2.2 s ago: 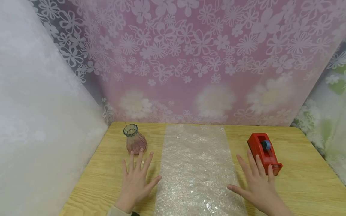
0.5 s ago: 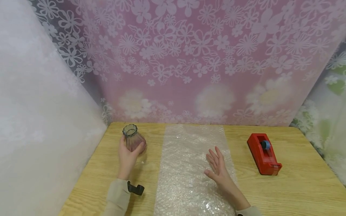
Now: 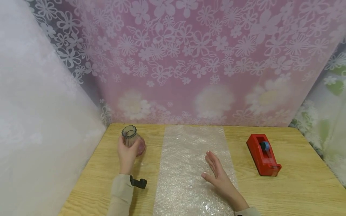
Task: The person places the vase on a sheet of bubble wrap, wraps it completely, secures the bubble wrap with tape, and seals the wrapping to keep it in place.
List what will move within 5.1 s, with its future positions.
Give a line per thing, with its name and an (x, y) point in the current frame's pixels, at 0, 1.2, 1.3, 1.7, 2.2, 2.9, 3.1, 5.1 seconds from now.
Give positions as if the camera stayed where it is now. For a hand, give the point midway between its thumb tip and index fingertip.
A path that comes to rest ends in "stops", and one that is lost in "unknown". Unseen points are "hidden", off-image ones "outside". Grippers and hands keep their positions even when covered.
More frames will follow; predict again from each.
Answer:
pink and blue glass vase: (134, 141) (137, 142) (137, 142) (140, 142) (147, 141) (162, 146) (168, 148) (205, 166)
left hand: (137, 134) (140, 132) (141, 132) (143, 132) (151, 130) (167, 135) (173, 136) (204, 154)

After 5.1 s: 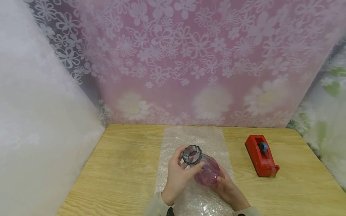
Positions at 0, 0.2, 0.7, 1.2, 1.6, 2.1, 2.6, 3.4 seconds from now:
pink and blue glass vase: (203, 166) (201, 168) (198, 170) (202, 180) (199, 186) (197, 190) stops
left hand: (202, 154) (198, 155) (190, 162) (190, 175) (187, 183) (185, 188) (184, 189) (188, 188)

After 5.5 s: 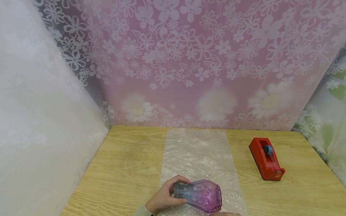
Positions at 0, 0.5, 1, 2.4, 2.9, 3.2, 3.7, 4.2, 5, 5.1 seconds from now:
pink and blue glass vase: (199, 194) (199, 195) (199, 195) (198, 193) (198, 194) (198, 194) (198, 193) (200, 192) (201, 187) (201, 187)
left hand: (192, 190) (192, 190) (192, 190) (191, 191) (191, 191) (191, 191) (191, 188) (201, 191) (214, 192) (214, 191)

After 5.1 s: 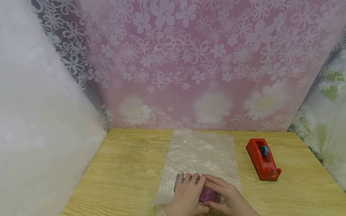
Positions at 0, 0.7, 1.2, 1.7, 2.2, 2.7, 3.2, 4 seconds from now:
right hand: (206, 192) (206, 192) (205, 193) (208, 191) (207, 190) (207, 186) (207, 183) (209, 186)

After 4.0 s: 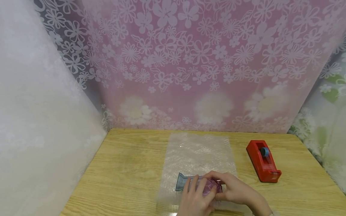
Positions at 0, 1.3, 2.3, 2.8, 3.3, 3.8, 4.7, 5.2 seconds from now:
pink and blue glass vase: (200, 185) (199, 194) (200, 196) stops
left hand: (218, 197) (219, 204) (222, 205) (222, 204) (221, 204) (221, 201) (218, 201) (218, 197)
right hand: (209, 187) (210, 193) (211, 192) (211, 194) (211, 192) (213, 204) (208, 204) (209, 202)

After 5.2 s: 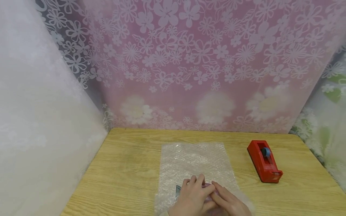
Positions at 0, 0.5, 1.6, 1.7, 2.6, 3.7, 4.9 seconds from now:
pink and blue glass vase: (200, 196) (200, 195) (200, 189) stops
left hand: (219, 197) (219, 193) (213, 194) (212, 192) (212, 192) stops
right hand: (210, 202) (210, 198) (209, 190) (209, 190) (210, 188) (211, 194) (212, 192)

